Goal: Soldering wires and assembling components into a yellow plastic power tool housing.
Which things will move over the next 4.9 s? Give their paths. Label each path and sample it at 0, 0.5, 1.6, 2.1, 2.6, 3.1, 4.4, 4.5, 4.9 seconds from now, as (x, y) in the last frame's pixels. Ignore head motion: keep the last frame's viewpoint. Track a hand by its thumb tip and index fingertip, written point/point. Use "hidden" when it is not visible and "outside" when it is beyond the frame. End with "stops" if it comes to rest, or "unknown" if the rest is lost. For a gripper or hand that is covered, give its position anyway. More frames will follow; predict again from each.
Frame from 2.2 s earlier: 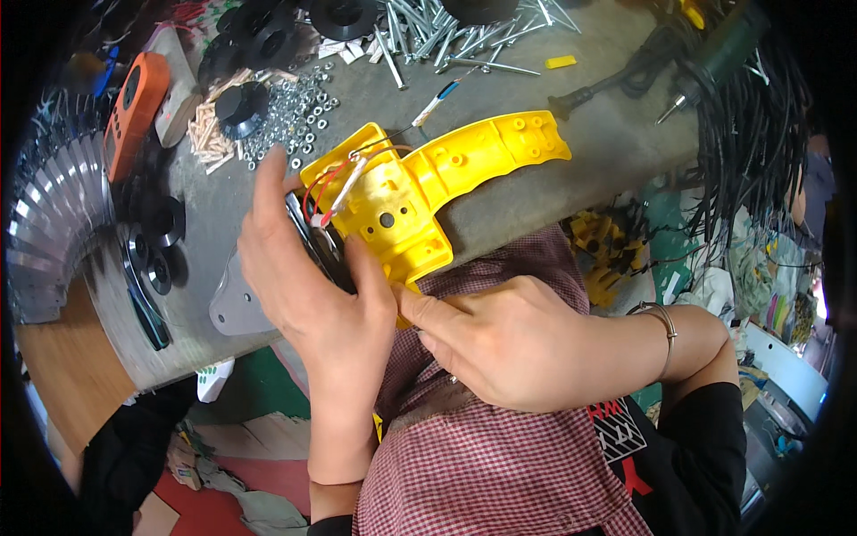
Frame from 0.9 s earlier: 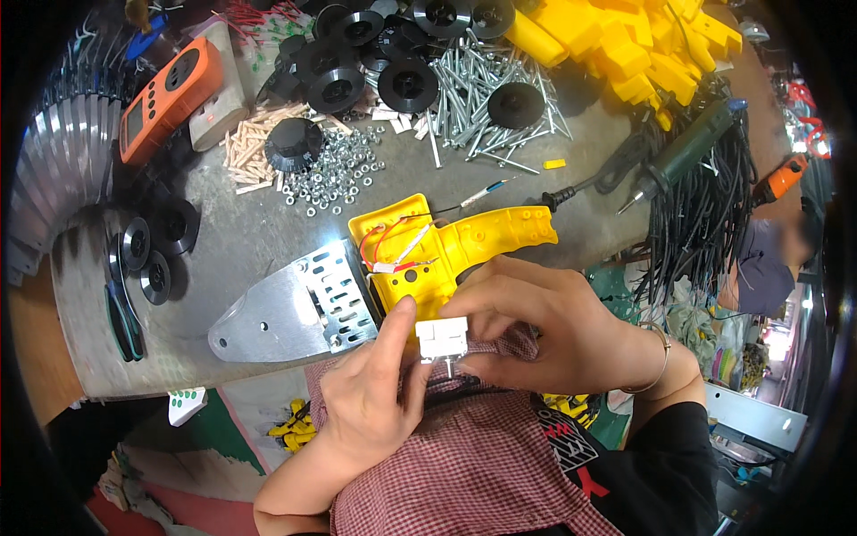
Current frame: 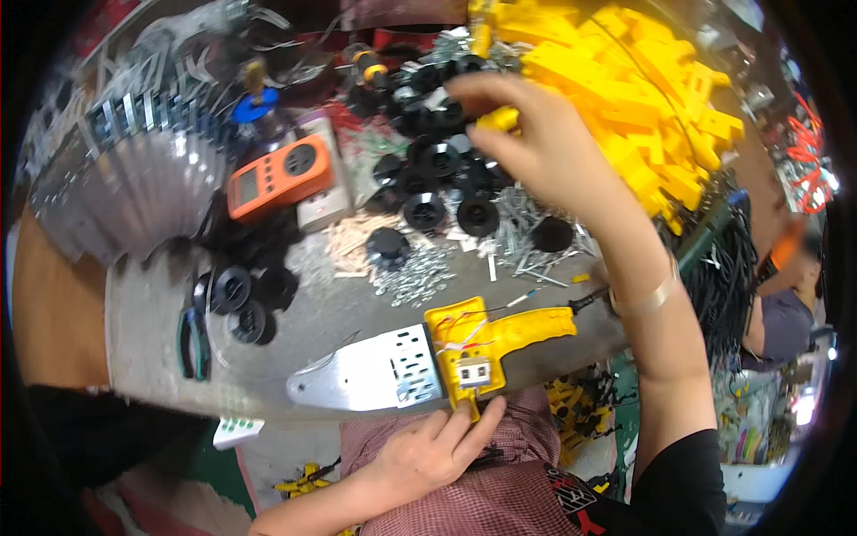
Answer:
black and yellow soldering iron: (368, 66) hidden (581, 288) (578, 284) (579, 283) (579, 281) (578, 282) (590, 279) (581, 287)
thin solder wire: hidden (223, 338) (446, 363) (445, 361) (287, 356) (441, 361) hidden hidden hidden
left hand: (459, 433)/(494, 403) (323, 354)/(321, 346) (409, 376)/(423, 361) (416, 375)/(428, 358) (421, 373)/(431, 358) (403, 366)/(411, 350) (459, 350)/(460, 342) stops
right hand: (476, 140)/(461, 100) (460, 42)/(454, 21) (604, 254)/(582, 261) (602, 248)/(579, 256) (602, 250)/(582, 255) (601, 249)/(581, 255) (600, 251)/(581, 255) (610, 249)/(589, 254) (601, 257)/(583, 259)

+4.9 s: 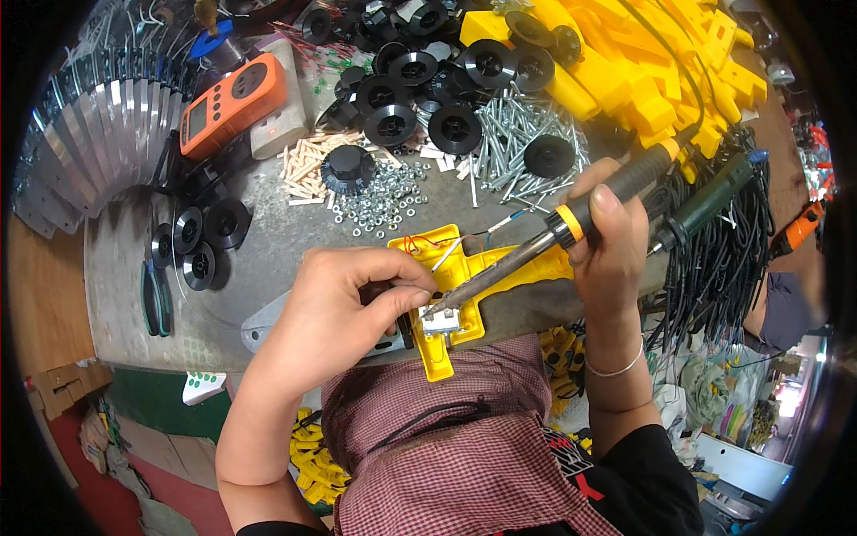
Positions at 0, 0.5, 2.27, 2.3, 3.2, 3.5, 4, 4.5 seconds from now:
thin solder wire: hidden hidden (365, 317) (378, 317) (228, 303) stops
left hand: (420, 297)/(422, 287) (421, 296)/(426, 285) (324, 333)/(337, 312) (332, 331)/(345, 311) (377, 315)/(387, 304) (379, 315)/(385, 302) (376, 320)/(392, 305) (376, 317)/(395, 300)
right hand: (595, 187)/(572, 189) (608, 220)/(587, 191) (604, 201)/(584, 194) (606, 200)/(585, 193) (617, 208)/(594, 189) stops

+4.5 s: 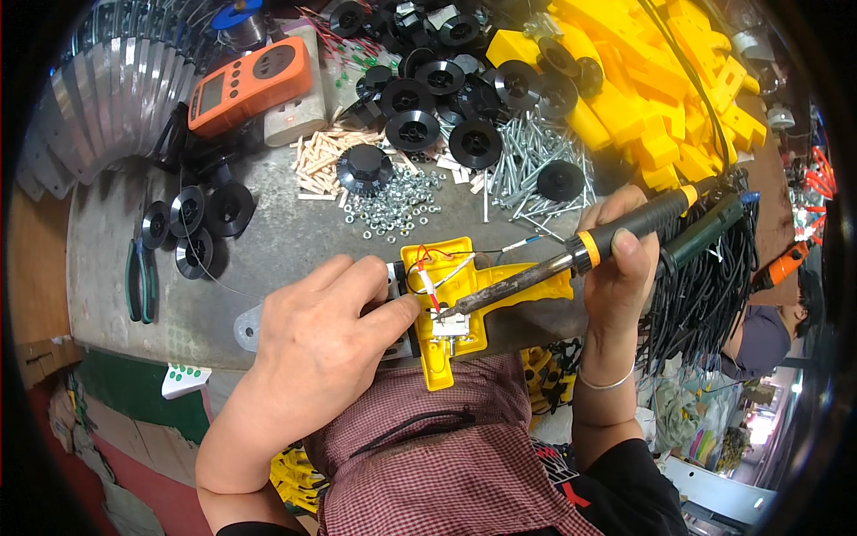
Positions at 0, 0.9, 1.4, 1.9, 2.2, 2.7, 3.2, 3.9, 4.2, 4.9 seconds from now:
black and yellow soldering iron: (587, 249) (584, 248) (584, 254) (585, 260) (591, 262) (607, 259) (592, 265) (588, 276) (592, 263) (605, 255)
thin solder wire: (230, 289) (240, 253) (262, 267) stops
left hand: (384, 322)/(406, 308) (419, 294)/(424, 274) (425, 303)/(419, 284) (424, 299)/(423, 283) (430, 305)/(420, 287) (425, 303)/(421, 285) (431, 306)/(422, 289) (429, 304)/(425, 283) stops
right hand: (627, 240)/(600, 216) (623, 235)/(598, 217) (626, 246)/(601, 216) (628, 254)/(603, 225) (636, 256)/(609, 227) (650, 253)/(623, 224) (634, 258)/(608, 229) (629, 280)/(618, 235) (630, 266)/(616, 228) (641, 251)/(620, 220)

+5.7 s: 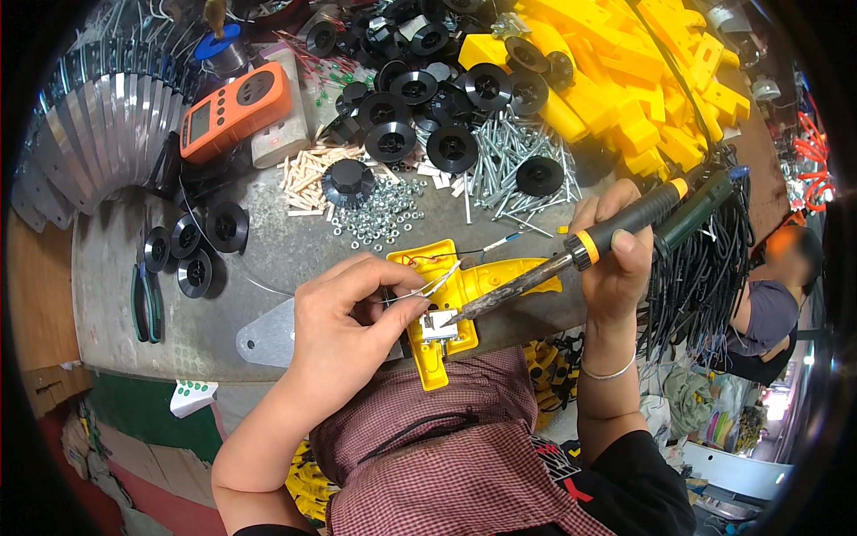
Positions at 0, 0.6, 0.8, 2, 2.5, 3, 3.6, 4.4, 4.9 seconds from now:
black and yellow soldering iron: (587, 247) (589, 245) (591, 245) (588, 243) (591, 243) (578, 235) (568, 230) stops
thin solder wire: (260, 285) (260, 286) (261, 286) (254, 283) (243, 283) (245, 288) (249, 283) (253, 277) (216, 311)
left hand: (422, 308)/(415, 288) (418, 303)/(415, 286) (419, 304)/(414, 287) (420, 312)/(415, 288) (388, 319)/(406, 302) (391, 333)/(416, 320) (404, 329)/(429, 317) (415, 325)/(429, 266) (472, 246)/(478, 221)
right hand: (622, 240)/(600, 212) (625, 237)/(603, 209) (626, 236)/(603, 208) (627, 233)/(601, 207) (630, 229)/(606, 213) (611, 220)/(587, 198) (602, 213)/(576, 200) (602, 208)/(575, 202) (601, 217)/(574, 204)

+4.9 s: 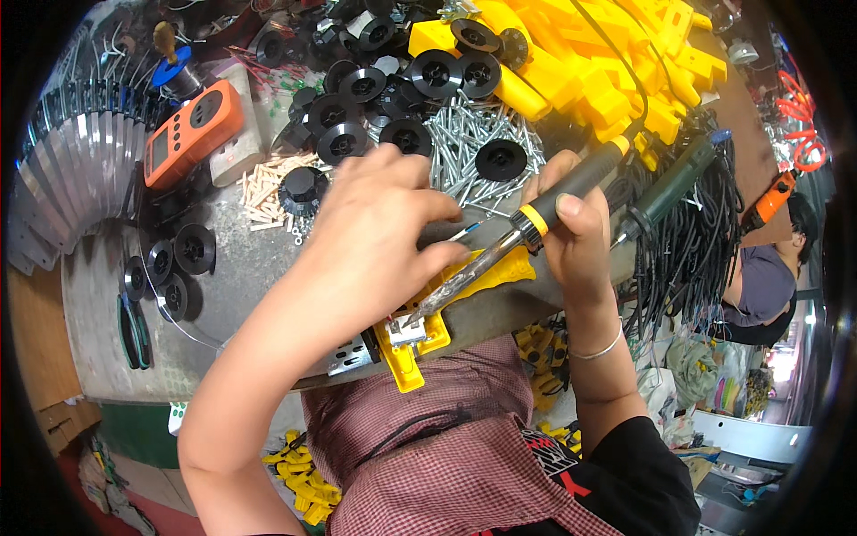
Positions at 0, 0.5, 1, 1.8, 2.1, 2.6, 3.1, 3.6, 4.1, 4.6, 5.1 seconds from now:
black and yellow soldering iron: (533, 220) (534, 215) (529, 215) (520, 216) (528, 216) (538, 213) (564, 210) (607, 81) outside (240, 39) (240, 39)
black power cord: hidden (488, 226) (486, 220) (480, 218) (478, 216) (482, 214) (487, 213) (490, 212) (468, 224) (477, 211) (492, 210)
left hand: (434, 240)/(438, 214) (411, 240)/(417, 229) (364, 220)/(379, 209) (399, 308)/(386, 284) (405, 309)/(397, 284) (404, 305)/(401, 280) (406, 310)/(402, 283) (404, 306)/(403, 284) (409, 304)/(408, 281) (396, 300)/(397, 279) (399, 302)/(400, 277)
right hand: (567, 195)/(541, 185) (568, 191)/(538, 185) (565, 192)/(538, 183) (547, 192)/(528, 181) (561, 189)/(536, 181) (574, 188)/(542, 179) (601, 183)/(571, 178) (646, 65)/(619, 57) (273, 17)/outside (377, 77)/(358, 31) (418, 368)/(426, 302)

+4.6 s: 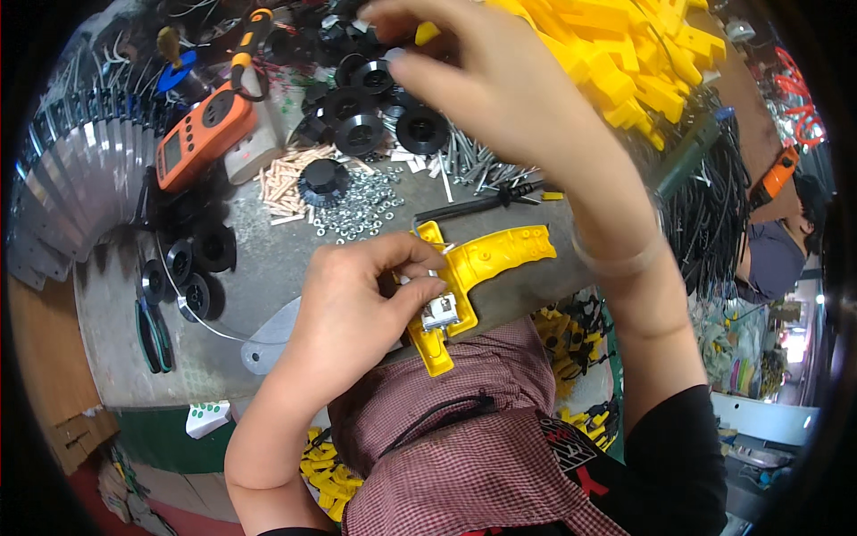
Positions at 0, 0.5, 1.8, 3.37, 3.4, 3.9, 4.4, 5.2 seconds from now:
left hand: (426, 288)/(426, 267) (429, 290)/(430, 265) (432, 295)/(434, 266) (404, 300)/(411, 283) (400, 293)/(404, 274) (415, 310)/(405, 293) (396, 311)/(398, 299) outside
right hand: (401, 68)/(378, 23) (449, 356)/(456, 289) (448, 341)/(451, 296) (446, 337)/(447, 302) (446, 337)/(446, 301) (445, 336)/(444, 302) (439, 335)/(443, 302) (455, 331)/(454, 284)

